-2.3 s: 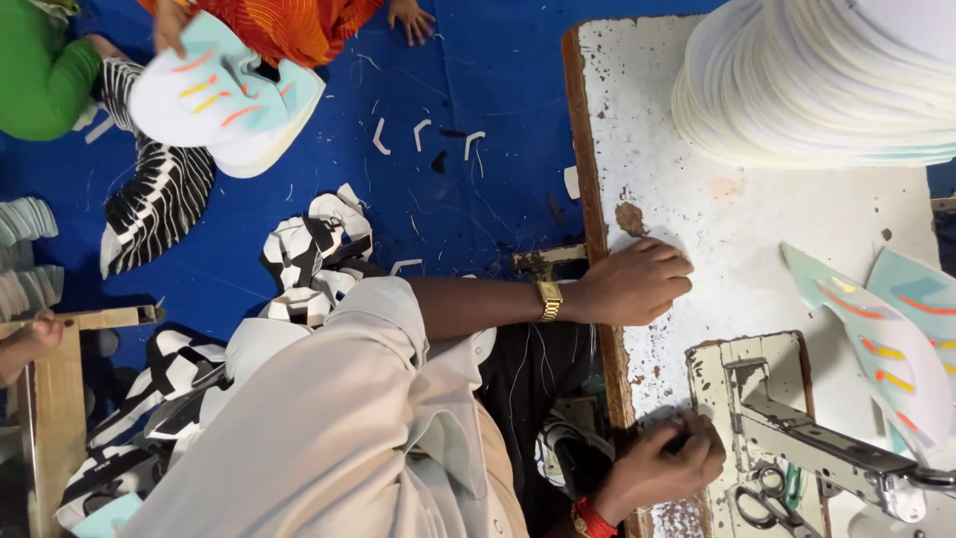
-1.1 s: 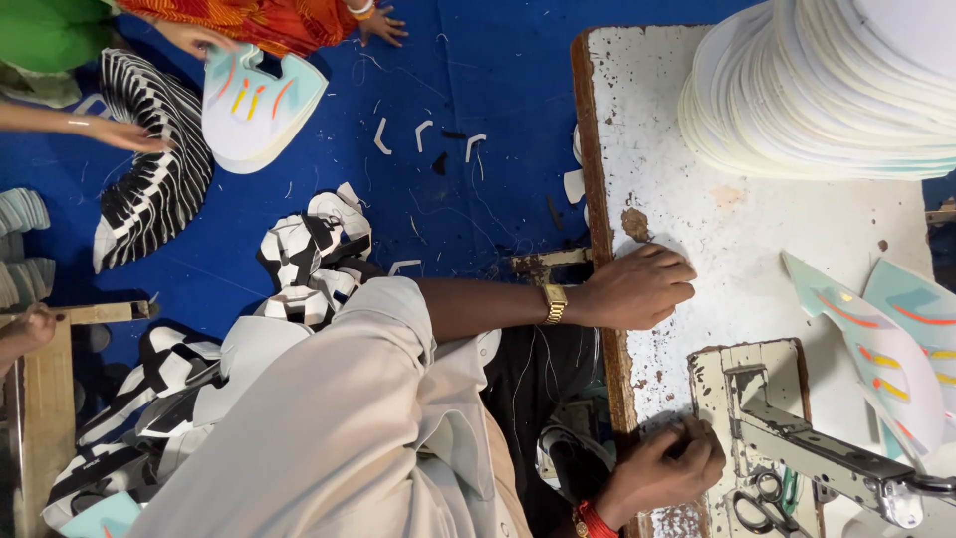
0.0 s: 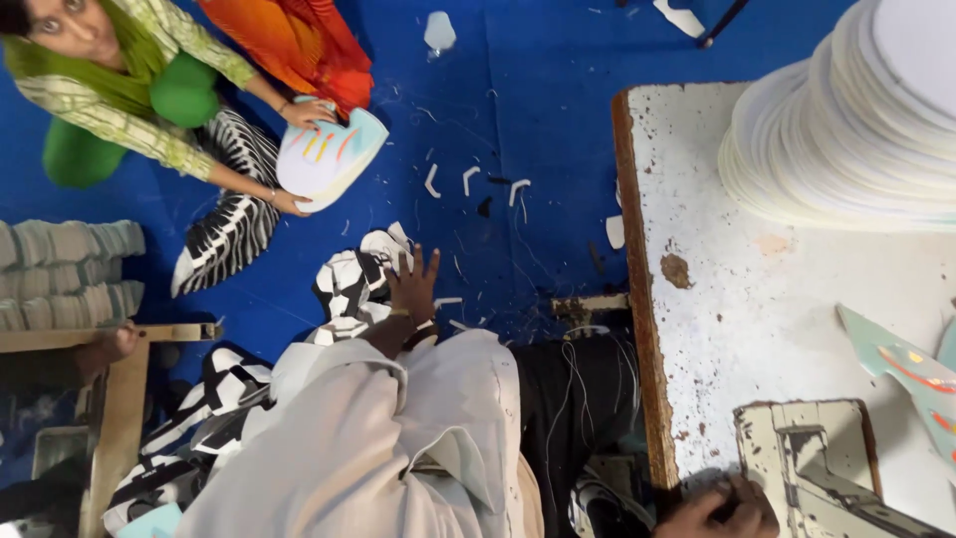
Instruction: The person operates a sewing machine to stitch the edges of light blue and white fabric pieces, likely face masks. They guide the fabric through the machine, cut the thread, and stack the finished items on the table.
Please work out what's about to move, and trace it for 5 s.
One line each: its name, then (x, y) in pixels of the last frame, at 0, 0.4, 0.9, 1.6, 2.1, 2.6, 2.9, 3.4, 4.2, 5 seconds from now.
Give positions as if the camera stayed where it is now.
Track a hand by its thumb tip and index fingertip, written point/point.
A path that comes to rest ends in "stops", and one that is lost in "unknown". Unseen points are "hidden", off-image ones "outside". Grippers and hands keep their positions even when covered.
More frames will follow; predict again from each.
left hand: (429, 288)/(440, 247) (497, 318)/(515, 290) (501, 354)/(506, 345) (485, 361)/(493, 350) (493, 342)/(501, 329) (516, 329)/(523, 318) (542, 317)/(550, 304) (686, 334)/(687, 320) outside (927, 182)/outside
right hand: (726, 494)/(732, 492) (722, 488)/(723, 497) (710, 506)/(723, 500) (708, 515)/(718, 507) (697, 515)/(711, 505) (693, 513)/(711, 504) (691, 513)/(708, 507) (693, 515)/(715, 505) (690, 509)/(710, 504) (709, 521)/(729, 514)

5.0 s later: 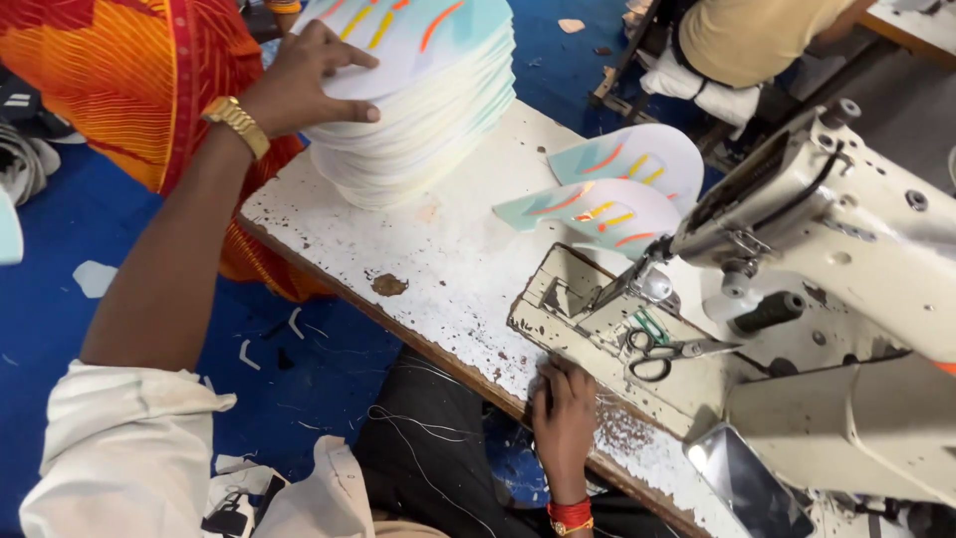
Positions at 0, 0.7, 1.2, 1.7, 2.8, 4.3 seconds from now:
light blue and white fabric piece: (381, 30) (391, 151) (385, 155) (481, 390) (531, 320) (544, 303)
left hand: (377, 128)/(373, 64) (383, 219)/(393, 205) (350, 178)/(367, 159) (448, 496)/(488, 473) (597, 293)/(617, 236) (618, 262)/(633, 221)
right hand: (543, 386)/(546, 368) (539, 391)/(543, 374) (537, 394)/(542, 374) (549, 399)/(552, 367) (605, 321)/(585, 313) (644, 280)/(651, 263)

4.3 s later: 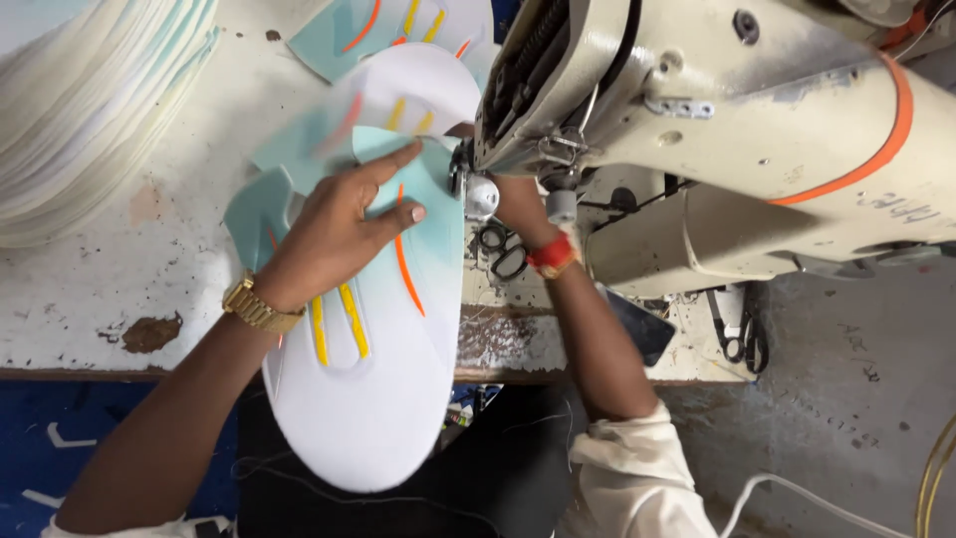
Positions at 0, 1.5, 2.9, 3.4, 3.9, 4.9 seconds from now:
light blue and white fabric piece: (351, 314) (336, 191) (331, 251) (358, 192) (352, 99) (396, 128)
left hand: (422, 211)/(419, 143) (380, 114)/(356, 100) (283, 282)/(254, 231) (396, 302)/(362, 211) (393, 204)/(352, 112) (393, 185)/(371, 118)
right hand: (479, 177)/(479, 152) (425, 286)/(417, 314) (439, 251)/(428, 258) (438, 261)/(420, 281) (778, 320)/(829, 284) (559, 337)/(581, 313)

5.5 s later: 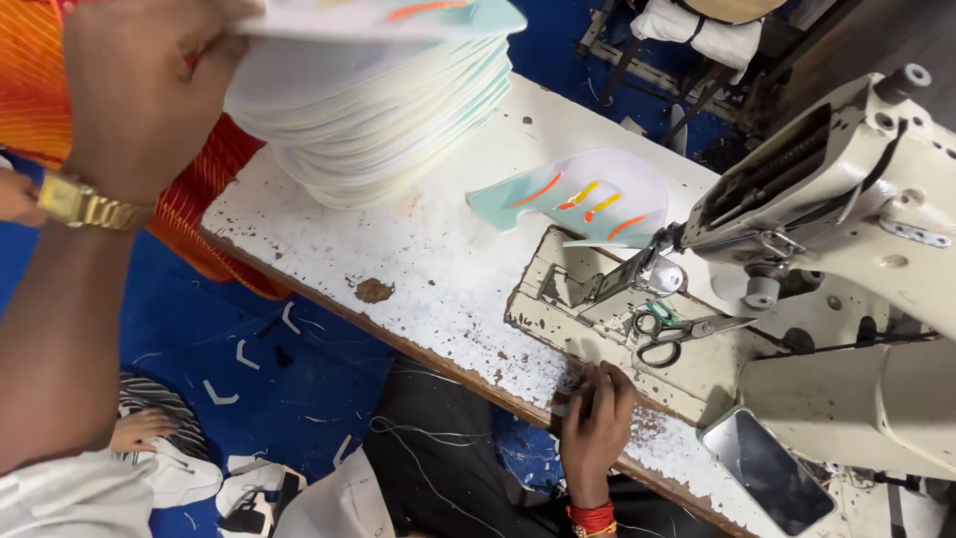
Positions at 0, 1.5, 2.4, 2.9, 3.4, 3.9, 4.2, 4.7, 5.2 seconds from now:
light blue and white fabric piece: (586, 199) (586, 199) (586, 199) (650, 116) hidden hidden hidden hidden hidden
light blue and white fabric piece: (358, 15) (509, 342) (533, 313) (533, 314) (516, 292) (560, 213) (561, 190) (507, 226) (526, 250)
left hand: (244, 54)/(255, 27) (614, 289)/(632, 224) (646, 254)/(659, 200) (625, 259)/(648, 211) (572, 252)/(608, 212) (605, 176)/(612, 143) (588, 152)/(573, 148) (491, 210)/(485, 164) (500, 266)/(499, 227)
right hand: (581, 391)/(597, 368) (615, 323)/(587, 319) (676, 266)/(681, 255) (676, 272)/(675, 271) (550, 399)/(526, 399) (597, 312)/(570, 327) (619, 275)/(593, 287) (624, 268)/(602, 280) (626, 270)/(609, 299)

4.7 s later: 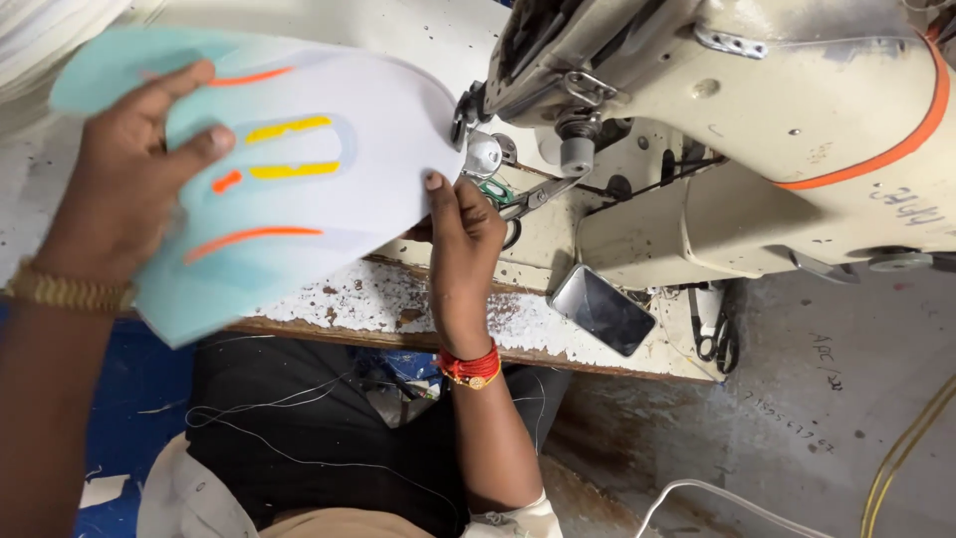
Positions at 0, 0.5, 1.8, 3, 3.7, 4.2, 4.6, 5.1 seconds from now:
light blue and white fabric piece: (287, 152) (321, 180) (350, 19) (396, 75) stops
light blue and white fabric piece: hidden hidden hidden outside (276, 334) (346, 356) (334, 299) (325, 276)
left hand: (237, 139)/(208, 68) (275, 218)/(261, 160) (424, 103)/(386, 3) outside (339, 470)/(332, 444) (408, 287)/(396, 192) (414, 224)/(415, 134) (419, 196)/(430, 116)
right hand: (439, 178)/(419, 199) (441, 180)/(433, 220) (754, 319)/(800, 299) (436, 322)/(435, 291) (370, 309)/(347, 288) (426, 333)/(409, 321) (429, 275)/(404, 276) (435, 255)/(407, 249)

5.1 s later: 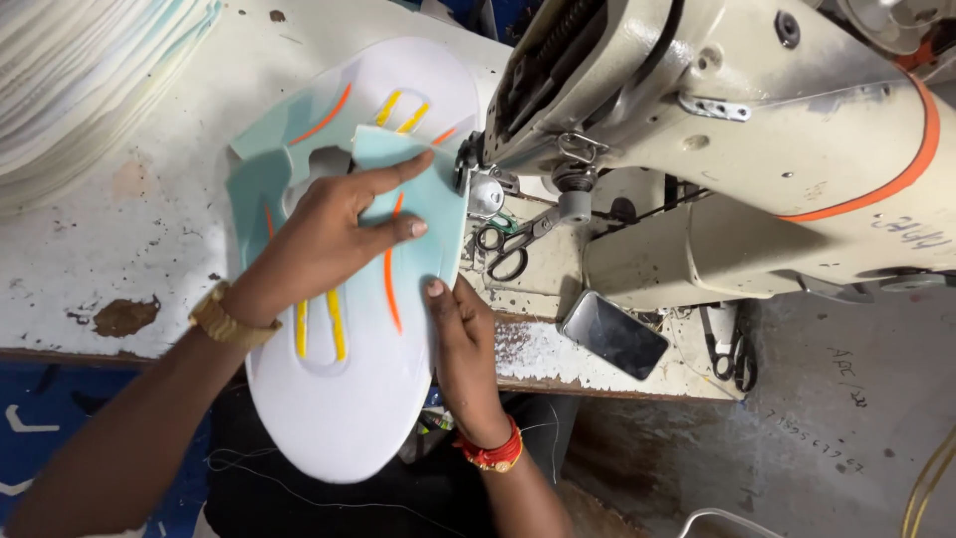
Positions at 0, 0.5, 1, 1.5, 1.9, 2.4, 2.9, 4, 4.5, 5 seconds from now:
light blue and white fabric piece: (388, 102) (388, 102) outside hidden hidden hidden hidden hidden hidden hidden
light blue and white fabric piece: (336, 314) (353, 291) (351, 293) (330, 258) (339, 165) (347, 122) (289, 194) (346, 133) (358, 65) (332, 81)
left hand: (423, 229)/(429, 151) (436, 202)/(441, 126) (401, 239)/(416, 152) (388, 200)/(414, 150) (393, 108)/(409, 63) (374, 60)/(378, 32) (250, 166)/(230, 103) (393, 226)/(355, 128) (411, 136)/(364, 36) (406, 126)/(368, 47)
right hand: (442, 284)/(414, 279) (508, 180)/(512, 166) (541, 179)/(521, 173) (408, 367)/(404, 396) (422, 286)/(404, 308) (437, 230)/(417, 240) (446, 222)/(426, 233) (544, 279)/(542, 256) (773, 312)/(811, 279) (747, 323)/(801, 292)

